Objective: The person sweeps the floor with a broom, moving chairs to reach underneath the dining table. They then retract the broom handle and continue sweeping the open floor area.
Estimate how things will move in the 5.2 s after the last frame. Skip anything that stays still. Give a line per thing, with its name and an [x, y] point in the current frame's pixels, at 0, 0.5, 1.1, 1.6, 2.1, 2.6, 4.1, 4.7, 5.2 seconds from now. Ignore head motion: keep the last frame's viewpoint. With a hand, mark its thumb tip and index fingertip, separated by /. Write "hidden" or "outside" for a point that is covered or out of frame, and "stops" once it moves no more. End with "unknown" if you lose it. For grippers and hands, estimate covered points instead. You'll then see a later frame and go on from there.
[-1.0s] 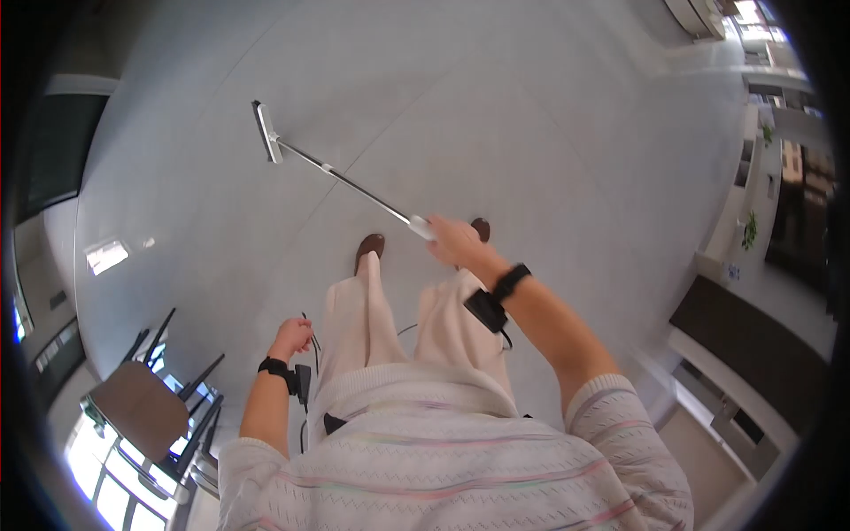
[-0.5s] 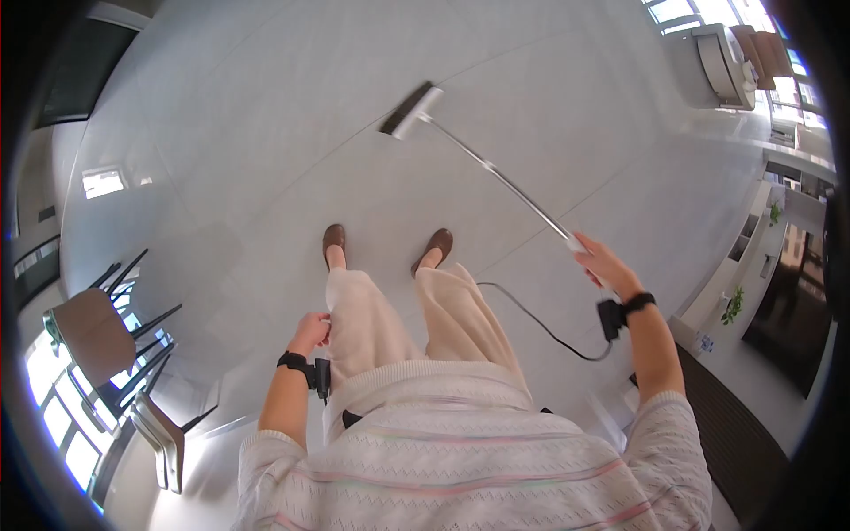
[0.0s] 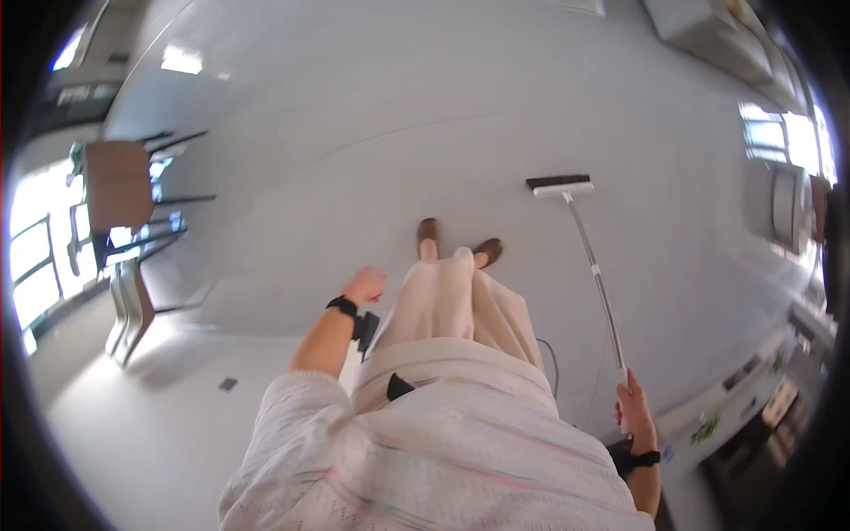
white broom with metal handle: [595, 268] [455, 211] [563, 234] [631, 284] [562, 110] [625, 172] [676, 290] [675, 324] [637, 298]
left hand: [381, 285]/[386, 282] [346, 299]/[353, 291] [369, 346]/[371, 337] [413, 331]/[414, 318] [406, 270]/[407, 262] [398, 185]/[399, 183] [502, 312]/[498, 300] [506, 314]/[501, 303] [515, 319]/[510, 308]
right hand: [625, 388]/[631, 368] [550, 326]/[553, 302] [637, 317]/[642, 322] [668, 374]/[671, 380] [639, 221]/[642, 232] [661, 277]/[666, 298] [691, 380]/[691, 389] [681, 399]/[679, 415] [661, 388]/[663, 393]

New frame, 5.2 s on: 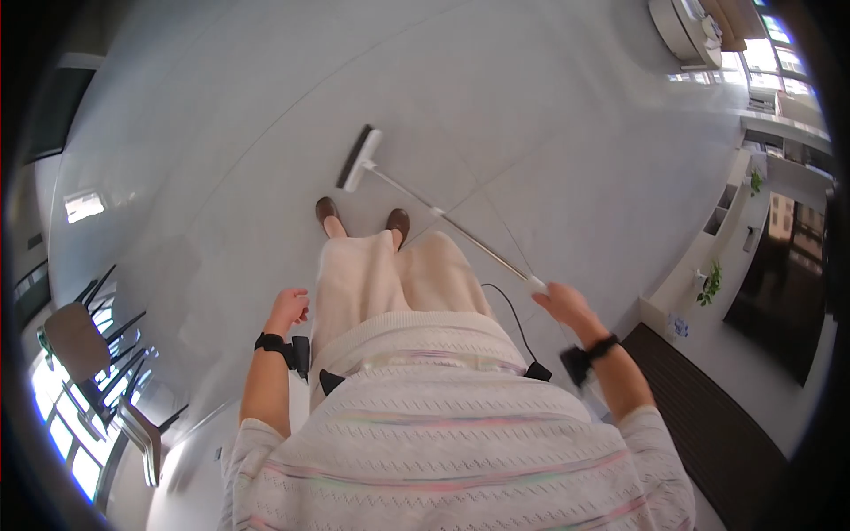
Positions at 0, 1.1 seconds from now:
white broom with metal handle: [437, 212] [335, 155]
right hand: [540, 298]/[554, 302] [476, 218]/[492, 213]

